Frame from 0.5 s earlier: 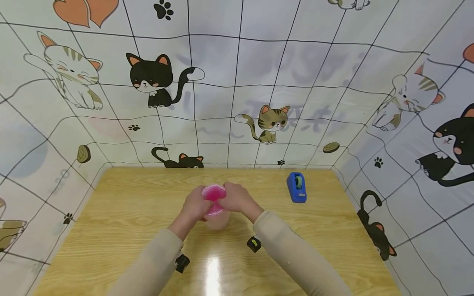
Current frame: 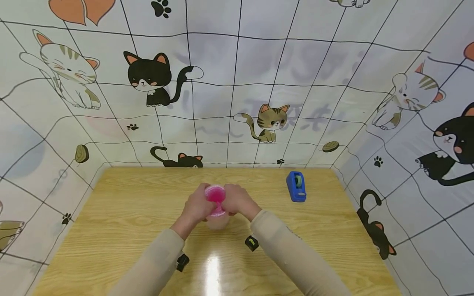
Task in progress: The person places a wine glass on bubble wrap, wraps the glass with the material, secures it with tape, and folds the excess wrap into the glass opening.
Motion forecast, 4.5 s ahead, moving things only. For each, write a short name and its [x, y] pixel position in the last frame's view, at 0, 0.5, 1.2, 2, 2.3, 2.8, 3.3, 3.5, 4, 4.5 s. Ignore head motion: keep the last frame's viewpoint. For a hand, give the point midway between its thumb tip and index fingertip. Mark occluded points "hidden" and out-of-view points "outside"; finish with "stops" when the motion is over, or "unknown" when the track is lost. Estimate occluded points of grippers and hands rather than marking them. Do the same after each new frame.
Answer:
left hand: [217, 197] [220, 193] [216, 184] [216, 197] [211, 194] [217, 187] [214, 190] [218, 186] [224, 207] [223, 207]
right hand: [225, 204] [227, 200] [228, 192] [227, 197] [223, 196] [230, 199] [227, 196] [229, 196] [231, 194] [230, 192]

